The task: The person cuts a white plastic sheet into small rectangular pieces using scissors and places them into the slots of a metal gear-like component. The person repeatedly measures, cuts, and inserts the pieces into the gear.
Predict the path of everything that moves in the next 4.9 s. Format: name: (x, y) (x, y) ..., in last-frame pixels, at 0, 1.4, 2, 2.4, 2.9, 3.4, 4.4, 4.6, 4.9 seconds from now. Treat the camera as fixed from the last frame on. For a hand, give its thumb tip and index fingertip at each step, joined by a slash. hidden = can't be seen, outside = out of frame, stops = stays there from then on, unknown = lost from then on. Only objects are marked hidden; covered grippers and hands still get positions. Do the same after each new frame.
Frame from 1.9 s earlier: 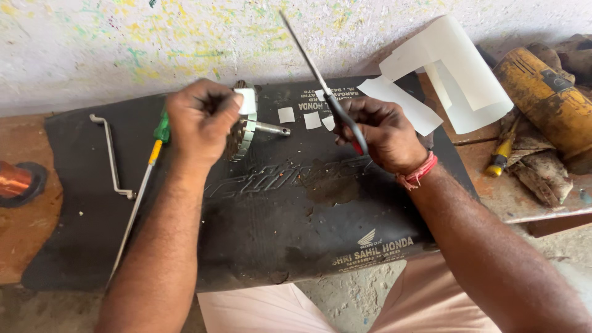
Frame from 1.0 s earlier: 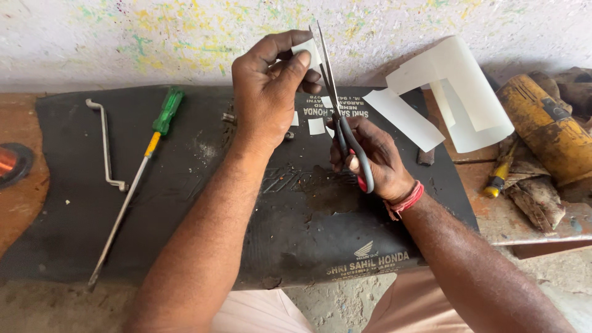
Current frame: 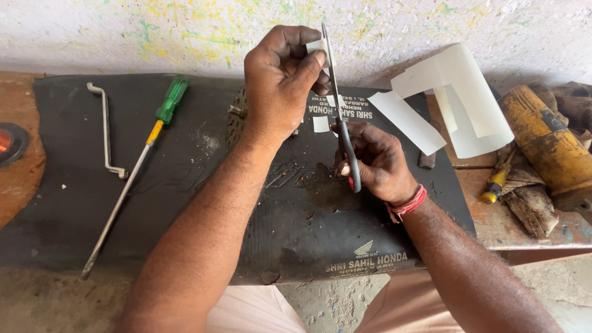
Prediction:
scissors with red and black handles: (339, 117) (340, 114) (399, 127) (401, 154) (412, 153) stops
small white plastic piece: (317, 52) (320, 54) (359, 109) (352, 157) (349, 165) stops
left hand: (319, 54)/(319, 40) (325, 58)/(323, 41) (373, 124)/(346, 113) (354, 156)/(349, 146) (343, 159)/(344, 140) (337, 160)/(348, 135) (335, 163)/(343, 144) stops
right hand: (339, 167)/(335, 129) (338, 163)/(338, 135) (412, 158)/(423, 150) (415, 178)/(425, 179) (354, 165)/(355, 151) (353, 162)/(350, 155) (355, 167)/(353, 164) (357, 167)/(352, 164) (361, 170)/(356, 166)

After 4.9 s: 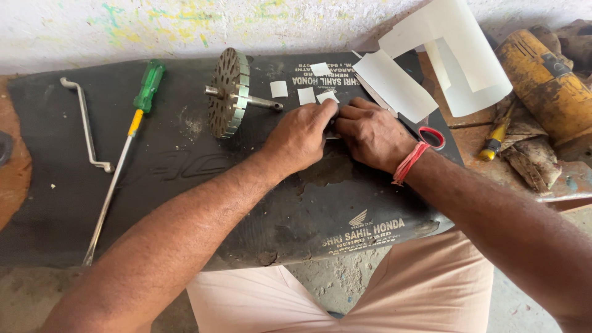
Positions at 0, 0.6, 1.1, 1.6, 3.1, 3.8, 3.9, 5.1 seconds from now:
scissors with red and black handles: (397, 113) (397, 113) (394, 110) (412, 126) (407, 123) (412, 123) (413, 124) (412, 141)
small white plastic piece: (332, 134) (333, 131) (333, 132) (338, 126) (337, 123) (336, 124) (336, 124) (341, 125)
left hand: (318, 129)/(329, 110) (315, 141)/(323, 123) (326, 139)/(322, 120) (340, 138)/(335, 90) (336, 147)/(330, 89) (333, 145)/(333, 93) (333, 145)/(332, 93) (328, 131)/(321, 71)
right hand: (347, 136)/(341, 133) (358, 136)/(347, 130) (396, 119)/(403, 95) (380, 111)/(378, 112) (357, 121)/(360, 102) (341, 122)/(345, 111) (343, 120)/(347, 110) (356, 128)/(349, 120)

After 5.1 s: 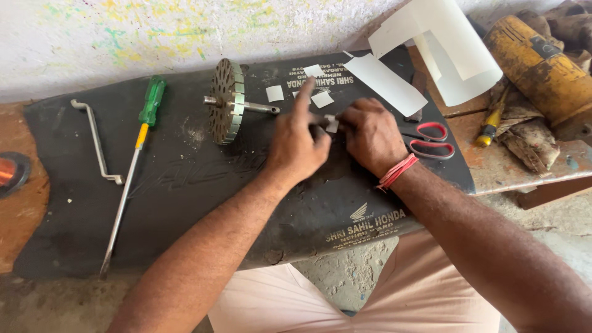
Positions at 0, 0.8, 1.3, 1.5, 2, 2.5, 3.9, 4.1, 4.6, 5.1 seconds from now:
scissors with red and black handles: (401, 134) (400, 127) (396, 126) (399, 129) (406, 136) (382, 127) stops
small white plastic piece: (331, 124) (331, 120) (330, 120) (331, 121) (332, 123) (332, 127) (333, 76) (334, 79) (334, 93) (330, 88)
left hand: (319, 131)/(307, 75) (316, 135)/(329, 86) (311, 140)/(329, 86) (312, 137)/(325, 86) (311, 139)/(323, 89) (309, 138)/(328, 90) (332, 82)/(329, 79) (330, 86)/(328, 82) (328, 97)/(325, 91) (324, 93)/(317, 92)
right hand: (347, 127)/(339, 119) (353, 130)/(340, 123) (350, 128)/(336, 122) (354, 137)/(344, 127) (358, 146)/(345, 134) (350, 143)/(347, 135) (339, 81)/(339, 76) (339, 84)/(342, 79) (337, 94)/(346, 93) (334, 89)/(336, 84)

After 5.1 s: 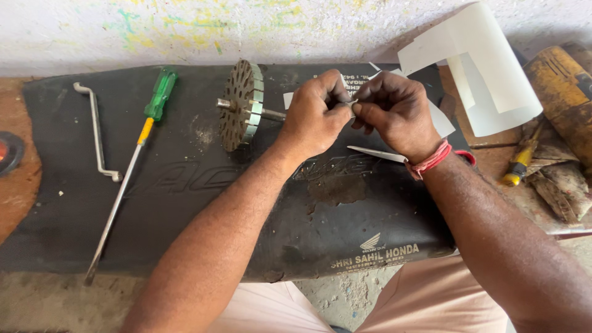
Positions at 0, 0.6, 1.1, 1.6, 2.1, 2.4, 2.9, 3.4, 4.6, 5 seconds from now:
slotted metal gear-like disc with shaft: (241, 106) (241, 106) (241, 106) (241, 106) (241, 106) (238, 109) (264, 100) (273, 93) (283, 116) (282, 116)
small white plastic piece: (352, 105) (356, 109) (354, 110) (347, 101) (345, 97) (347, 101) (340, 103) (283, 93) (292, 104) (290, 111)
left hand: (344, 109)/(338, 108) (352, 106)/(349, 102) (349, 111)/(346, 107) (343, 99)/(336, 100) (351, 101)/(349, 90) (279, 114)/(246, 68) (270, 100)/(254, 102) (285, 104)/(257, 56) (284, 89)/(302, 68) (280, 84)/(300, 66)
right hand: (357, 106)/(360, 101) (359, 103)/(367, 105) (362, 108)/(371, 109) (345, 113)/(349, 92) (351, 106)/(357, 96) (349, 111)/(357, 101) (341, 113)/(353, 105) (284, 99)/(287, 88) (297, 109)/(297, 106) (289, 122)/(296, 116)

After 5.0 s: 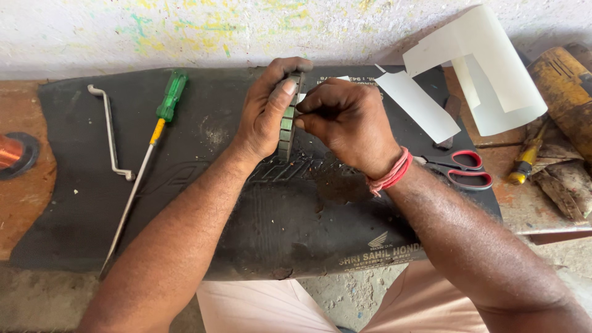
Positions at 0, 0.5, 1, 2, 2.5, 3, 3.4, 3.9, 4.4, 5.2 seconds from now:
slotted metal gear-like disc with shaft: (290, 116) (290, 116) (290, 115) (291, 115) (304, 115) (320, 124) stops
small white plastic piece: (299, 110) (301, 111) (301, 111) (299, 110) (315, 116) (330, 122) (328, 124) (326, 122) stops
left hand: (290, 84)/(308, 67) (290, 83)/(307, 67) (286, 84)/(307, 65) (292, 84)/(308, 61) (306, 101)/(300, 46) (316, 131)/(316, 120) (321, 141)/(316, 119) (322, 140)/(316, 118) stops
right hand: (298, 121)/(304, 115) (300, 121)/(313, 111) (305, 125)/(311, 106) (299, 116)/(307, 108) (324, 133)/(318, 70) (342, 132)/(326, 96) (341, 123)/(326, 96) (338, 121)/(325, 94) (336, 120)/(325, 87) (337, 134)/(326, 86)

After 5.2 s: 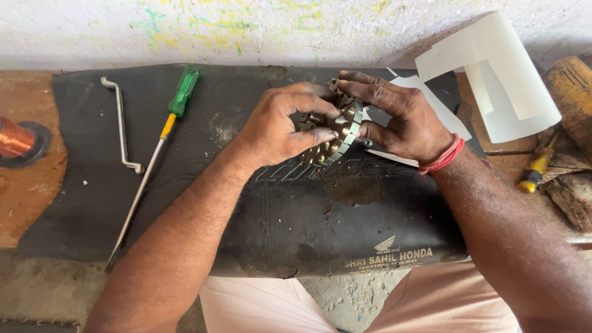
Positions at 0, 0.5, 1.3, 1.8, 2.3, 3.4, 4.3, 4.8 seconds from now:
scissors with red and black handles: (419, 165) (419, 165) (419, 165) (419, 165) (419, 165) (419, 165) (432, 173) (408, 108)
slotted metal gear-like disc with shaft: (331, 125) (332, 124) (334, 122) (337, 117) (312, 93) (314, 98) (294, 90) (293, 93)
left hand: (332, 139)/(336, 116) (332, 139)/(337, 116) (328, 140)/(334, 118) (347, 149)/(335, 115) (314, 101)/(307, 87) (303, 79)/(305, 88) (258, 57)/(277, 61) (266, 68)/(282, 73)
right hand: (352, 135)/(343, 86) (353, 133)/(344, 88) (352, 120)/(343, 82) (359, 121)/(348, 74) (340, 108)/(346, 77) (329, 130)/(325, 92) (385, 162)/(386, 148) (459, 50)/(475, 37)

